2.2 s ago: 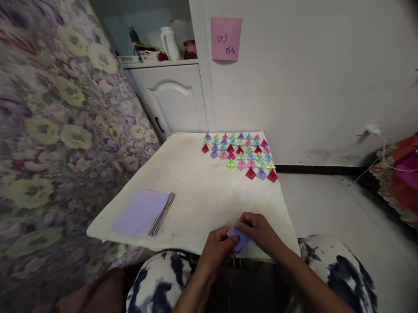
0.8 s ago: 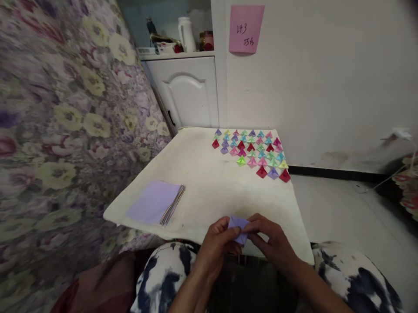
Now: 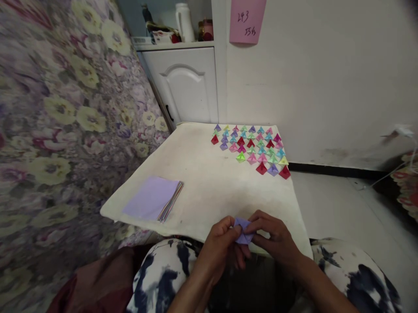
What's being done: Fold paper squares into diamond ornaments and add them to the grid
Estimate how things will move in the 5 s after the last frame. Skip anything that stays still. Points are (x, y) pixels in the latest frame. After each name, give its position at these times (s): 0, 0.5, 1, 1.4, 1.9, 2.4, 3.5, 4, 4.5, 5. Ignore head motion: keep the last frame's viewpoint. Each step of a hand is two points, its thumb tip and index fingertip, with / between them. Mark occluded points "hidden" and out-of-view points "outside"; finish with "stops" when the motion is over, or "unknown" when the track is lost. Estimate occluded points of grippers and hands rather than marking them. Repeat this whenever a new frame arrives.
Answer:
folded purple origami paper: (244, 231) (245, 226) (248, 224) (247, 223) (247, 225) (248, 225) (247, 227) (248, 222) stops
left hand: (243, 224)/(242, 233) (244, 223)/(247, 234) (252, 229)/(252, 236) (251, 227)/(250, 237) (248, 227)/(247, 240) (249, 226)/(249, 241) (243, 221)/(241, 222) (245, 227)/(241, 214) (244, 225)/(248, 218) (246, 224)/(245, 214)
right hand: (250, 235)/(245, 235) (248, 227)/(251, 231) (250, 226)/(254, 225) (251, 223)/(254, 224) (251, 226)/(250, 217) (250, 228)/(248, 222) (258, 223)/(249, 216) (251, 225)/(250, 221) (255, 224)/(254, 224) (254, 225)/(251, 219)

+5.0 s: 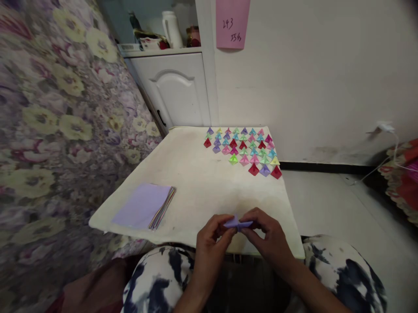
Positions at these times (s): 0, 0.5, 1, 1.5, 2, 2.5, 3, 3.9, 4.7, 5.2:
folded purple origami paper: (238, 224) (238, 226) (240, 227) (239, 227) (241, 227) (236, 235) (235, 239) (233, 231) (236, 193) (232, 190)
left hand: (235, 228)/(235, 219) (230, 223)/(232, 218) (229, 221)/(237, 221) (233, 223)/(237, 227) (236, 225)/(237, 233) (232, 222)/(234, 236) (235, 226)/(235, 241) (233, 217)/(236, 233) (234, 179)/(239, 192) (224, 181)/(232, 183)
right hand: (243, 229)/(240, 223) (247, 226)/(240, 216) (246, 224)/(242, 221) (245, 223)/(246, 227) (242, 225)/(244, 231) (239, 238)/(240, 237) (238, 243)/(240, 239) (236, 234)/(237, 233) (241, 194)/(241, 192) (243, 182)/(245, 183)

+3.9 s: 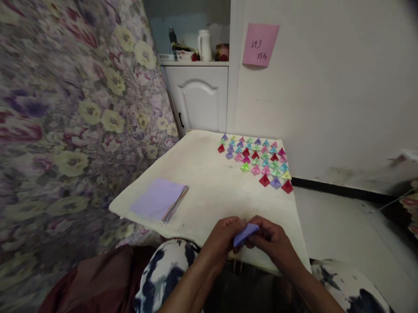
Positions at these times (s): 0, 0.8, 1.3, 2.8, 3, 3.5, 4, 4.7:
folded purple origami paper: (246, 233) (251, 198) (246, 195) (254, 195) (255, 196) (257, 197) (250, 193) (251, 195)
left hand: (247, 220)/(248, 236) (249, 184)/(253, 198) (239, 185)/(246, 189) (254, 199)/(253, 199) (255, 200)/(254, 199) (257, 199)/(255, 198) (254, 197)/(252, 195) (253, 199)/(252, 196)
right hand: (248, 236)/(249, 236) (254, 199)/(255, 198) (257, 189)/(258, 190) (259, 188)/(257, 190) (258, 189)/(257, 194) (256, 191)/(256, 192) (256, 195)/(253, 191) (260, 199)/(256, 199)

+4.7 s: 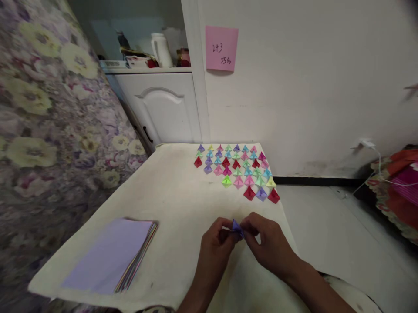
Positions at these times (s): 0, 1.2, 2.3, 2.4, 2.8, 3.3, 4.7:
folded purple origami paper: (236, 229) (238, 229) (228, 236) (229, 236) (229, 241) (228, 240) (229, 246)
left hand: (239, 235)/(238, 231) (231, 231)/(234, 235) (225, 231)/(227, 239) (224, 231)/(229, 241) (235, 253)/(233, 243) (225, 248)/(228, 241) (218, 241)/(217, 230)
right hand: (248, 232)/(243, 233) (246, 227)/(247, 231) (234, 239)/(231, 225) (235, 239)/(232, 226) (236, 238)/(232, 233) (234, 235)/(234, 235) (233, 244)/(230, 228)

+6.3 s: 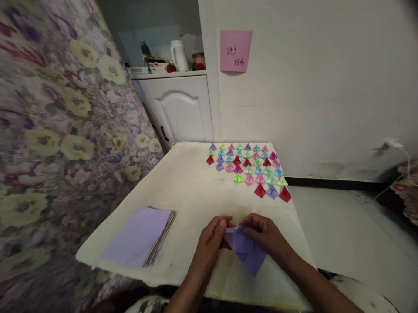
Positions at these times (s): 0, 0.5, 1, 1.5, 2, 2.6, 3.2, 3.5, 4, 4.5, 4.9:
folded purple origami paper: (246, 245) (241, 244) (245, 245) (240, 232) (246, 238) (247, 236) (243, 238) (236, 232) (232, 225) stops
left hand: (227, 221)/(233, 220) (232, 229)/(230, 223) (242, 235)/(243, 235) (237, 230)/(238, 229) (239, 230)/(244, 234) (233, 229)/(238, 229) (239, 231)/(243, 231) (241, 232)/(240, 226) (236, 228)/(234, 221) (235, 229)/(234, 222) (234, 227)/(232, 219)
right hand: (243, 230)/(242, 229) (241, 232)/(245, 237) (244, 225)/(248, 234) (248, 225)/(247, 224) (246, 227)/(250, 230) (248, 226)/(246, 231) (245, 227)/(249, 230) (247, 230)/(246, 216) (252, 228)/(246, 229) (252, 226)/(247, 217) (254, 227)/(244, 224)

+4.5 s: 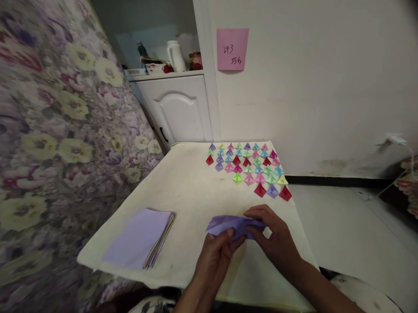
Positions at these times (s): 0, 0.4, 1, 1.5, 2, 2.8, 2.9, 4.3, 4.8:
folded purple origami paper: (234, 226) (231, 225) (239, 233) (247, 234) (248, 234) (242, 233) (242, 233) (243, 241) (243, 240)
left hand: (233, 230)/(233, 223) (232, 228)/(231, 220) (237, 232)/(237, 225) (234, 234)/(236, 226) (237, 236)/(238, 230) (240, 241)/(239, 231) (238, 239)/(239, 231) (240, 241)/(238, 236) (237, 241)/(239, 224)
right hand: (251, 227)/(245, 218) (253, 227)/(242, 225) (246, 229)/(244, 220) (250, 222)/(252, 226) (249, 223)/(250, 229) (245, 224)/(241, 220) (245, 225)/(239, 219) (245, 227)/(240, 224) (243, 228)/(242, 228)

